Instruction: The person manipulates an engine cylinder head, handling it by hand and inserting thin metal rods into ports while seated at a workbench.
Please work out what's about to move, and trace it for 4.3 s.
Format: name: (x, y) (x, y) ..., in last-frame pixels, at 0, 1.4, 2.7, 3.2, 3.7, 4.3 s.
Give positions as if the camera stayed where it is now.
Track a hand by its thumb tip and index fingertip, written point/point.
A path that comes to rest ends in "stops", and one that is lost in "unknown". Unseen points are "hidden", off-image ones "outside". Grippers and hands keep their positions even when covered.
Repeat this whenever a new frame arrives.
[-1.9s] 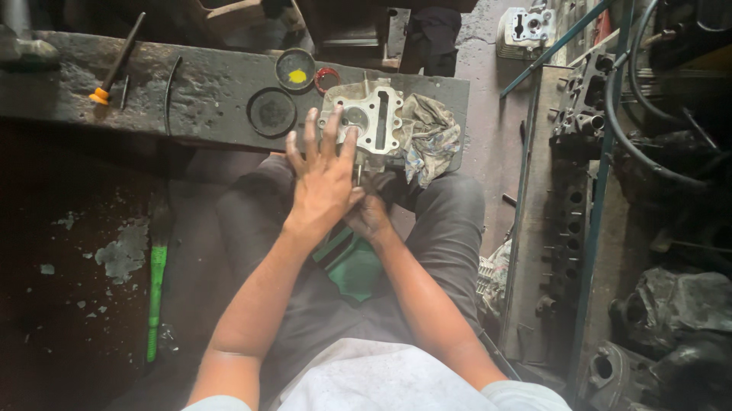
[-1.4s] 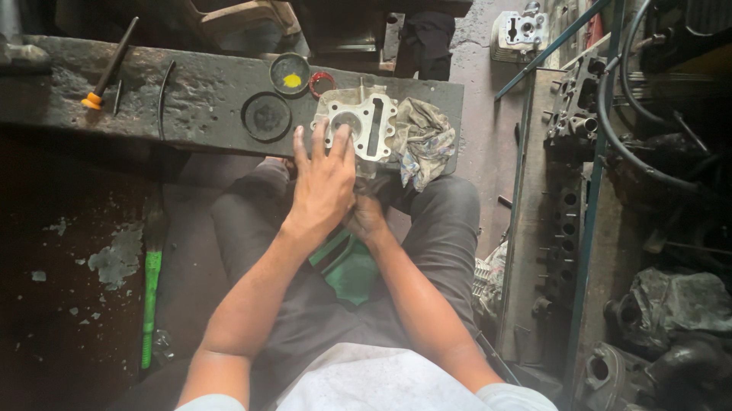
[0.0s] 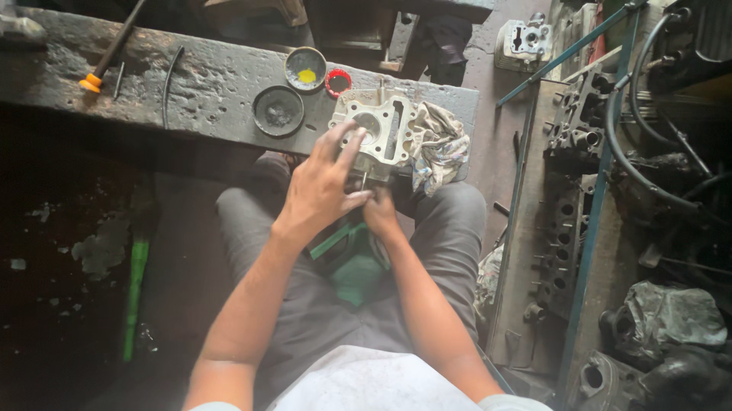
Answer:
left hand: (366, 198)/(361, 131) (370, 206)/(343, 120) (371, 203)/(334, 128) (369, 196)/(340, 139) (345, 200)/(337, 189) (356, 191)/(347, 185)
right hand: (363, 195)/(357, 183) (360, 204)/(350, 199) (358, 198)/(349, 188) (351, 201)/(355, 198) (352, 196)/(358, 194) (361, 206)/(362, 201)

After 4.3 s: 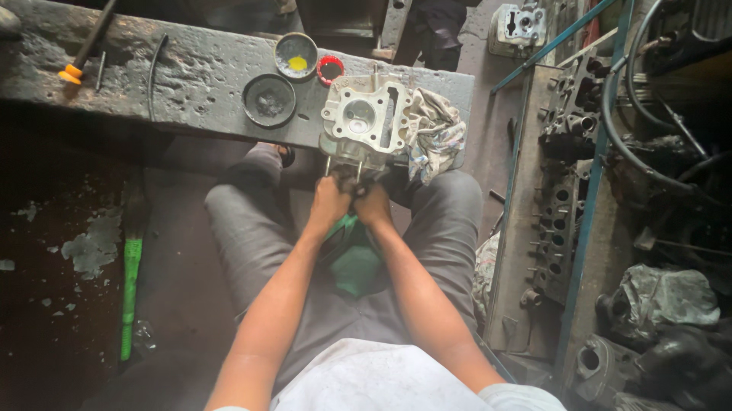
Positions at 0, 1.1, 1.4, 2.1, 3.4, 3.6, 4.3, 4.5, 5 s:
silver engine cylinder head: (365, 119) (365, 119) (365, 119) (385, 122) (374, 125) (374, 124) stops
thin gray rod-like tube: hidden hidden (348, 213) (430, 139) hidden hidden (426, 140) stops
left hand: (353, 181)/(345, 174) (350, 192)/(351, 193) (353, 219)/(350, 219) (353, 164)/(354, 158) (344, 156)/(345, 152) (345, 157)/(343, 153) (346, 157)/(346, 154) stops
right hand: (358, 196)/(359, 191) (371, 181)/(367, 179) (358, 185)/(350, 183) (447, 110)/(446, 114) (356, 160)/(373, 110) (348, 162)/(364, 115) (348, 168)/(364, 126) (351, 166)/(368, 126) (354, 157)/(366, 129)

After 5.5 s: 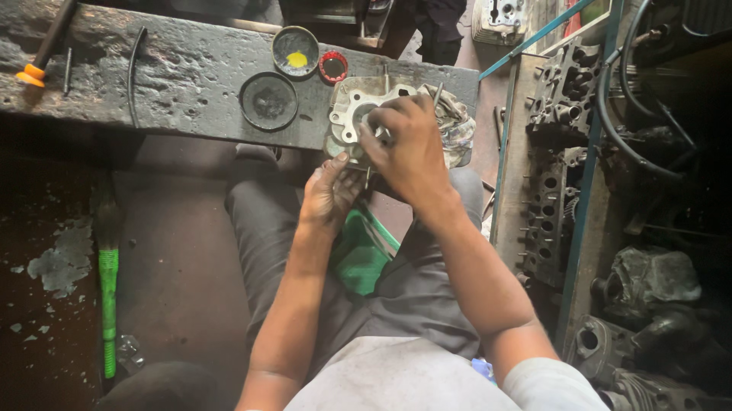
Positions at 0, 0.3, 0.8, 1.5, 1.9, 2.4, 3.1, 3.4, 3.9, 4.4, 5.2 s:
silver engine cylinder head: (366, 121) (373, 123) (373, 123) (373, 123) (373, 123) (373, 123) (373, 123) (373, 123) (373, 123) (374, 126) (374, 134)
steel engine valve: (381, 134) (408, 143) (451, 158) (432, 181) (441, 176) (467, 162) (445, 176) (443, 176) (439, 130) (397, 125) (386, 150)
crumpled dirty rag: (455, 128) (453, 129) (450, 131) (474, 125) (480, 125) (462, 128) (458, 134) (463, 133) (439, 125) stops
left hand: (341, 158)/(347, 151) (347, 175)/(345, 176) (414, 178)/(417, 178) (424, 188)/(425, 188) (429, 192)/(426, 190) (422, 190)/(416, 187) (425, 186)/(425, 189) (433, 186)/(429, 180) (365, 194)/(356, 182) (353, 175)/(358, 145) (353, 185)/(351, 152)
right hand: (362, 131)/(370, 121) (387, 90)/(390, 79) (478, 151)/(474, 143) (443, 182)/(440, 174) (454, 173)/(451, 166) (491, 153)/(490, 149) (455, 174)/(456, 169) (456, 169)/(454, 166) (464, 135)/(468, 121) (412, 129)/(416, 114) (389, 164)/(393, 150)

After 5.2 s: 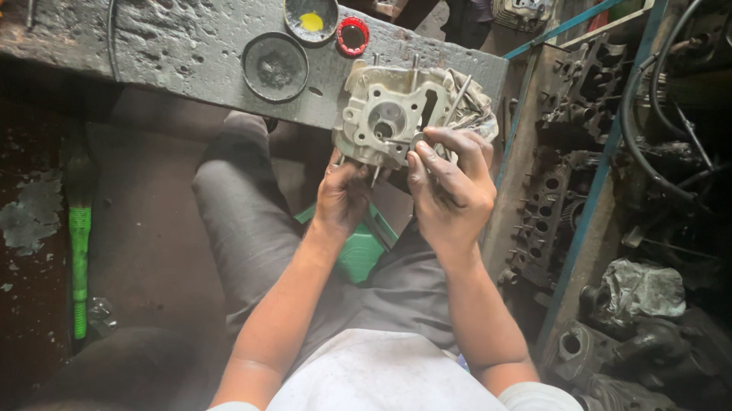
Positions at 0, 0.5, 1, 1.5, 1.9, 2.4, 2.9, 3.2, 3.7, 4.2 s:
steel engine valve: (405, 140) (405, 136) (483, 140) (467, 172) (462, 168) (510, 155) (494, 144) (479, 140) (428, 140) (393, 143)
crumpled dirty rag: (472, 112) (472, 112) (472, 112) (465, 128) (474, 129) (473, 130) (493, 148) stops
left hand: (359, 171)/(360, 133) (361, 174)/(363, 134) (383, 182)/(381, 158) (423, 176)/(427, 176) (429, 177)/(429, 166) (426, 177)/(420, 168) (332, 176)/(330, 153) (336, 137)/(356, 126) (335, 150)/(359, 135) (333, 149)/(360, 135)
right hand: (409, 159)/(418, 144) (415, 152)/(422, 138) (526, 148)/(522, 139) (481, 174)/(485, 167) (474, 169)/(477, 161) (535, 157)/(538, 151) (517, 150)/(524, 140) (502, 146)/(509, 135) (446, 149)/(455, 138) (399, 156)/(406, 143)

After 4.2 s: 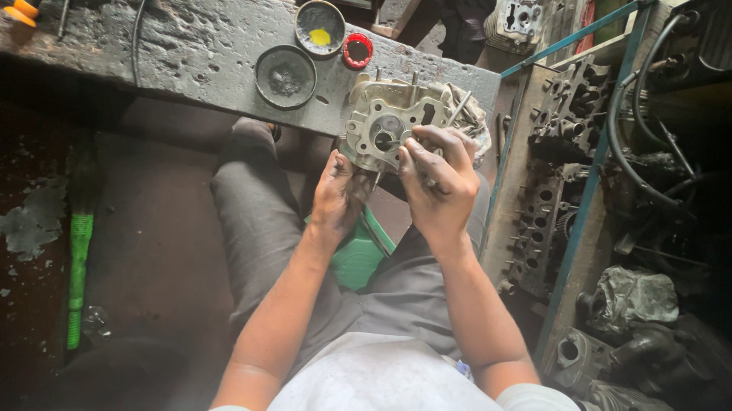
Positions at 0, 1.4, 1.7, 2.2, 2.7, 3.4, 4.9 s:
silver engine cylinder head: (393, 128) (399, 118) (399, 117) (397, 119) (397, 119) (397, 119) (393, 107)
steel engine valve: (397, 142) (399, 117) (397, 115) (387, 125) (387, 125) (387, 125) hidden
thin gray rod-like tube: (456, 112) hidden hidden (426, 166) (468, 105) (447, 199) (335, 207)
crumpled dirty rag: (468, 121) (468, 121) (468, 121) (468, 121) (468, 121) (456, 149) (428, 129)
left hand: (337, 152)/(363, 141) (342, 144)/(363, 137) (341, 145)/(360, 140) (317, 156)/(329, 151) (299, 159)/(286, 151) (421, 176)/(427, 176) (394, 171)/(391, 114)
right hand: (402, 155)/(409, 142) (389, 153)/(410, 113) (376, 156)/(394, 122) (451, 116)/(457, 102) (462, 105)/(469, 115) (444, 192)/(436, 187) (350, 155)/(352, 153)

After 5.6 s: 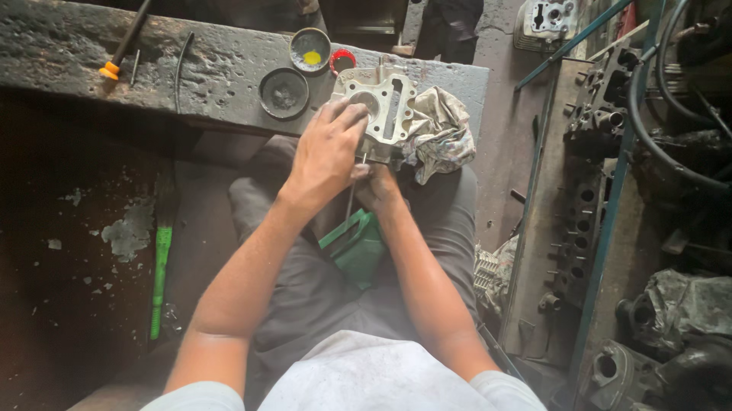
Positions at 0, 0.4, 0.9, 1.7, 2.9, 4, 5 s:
left hand: (363, 169)/(365, 115) (360, 176)/(367, 118) (318, 174)/(329, 166) (340, 180)/(351, 178) (339, 172)/(350, 176) (345, 190)/(357, 186) (344, 178)/(352, 183)
right hand: (363, 146)/(355, 138) (368, 145)/(356, 138) (387, 155)/(376, 149) (379, 162)/(371, 159) (347, 197)/(344, 195) (380, 153)/(377, 151) (345, 201)/(343, 198)

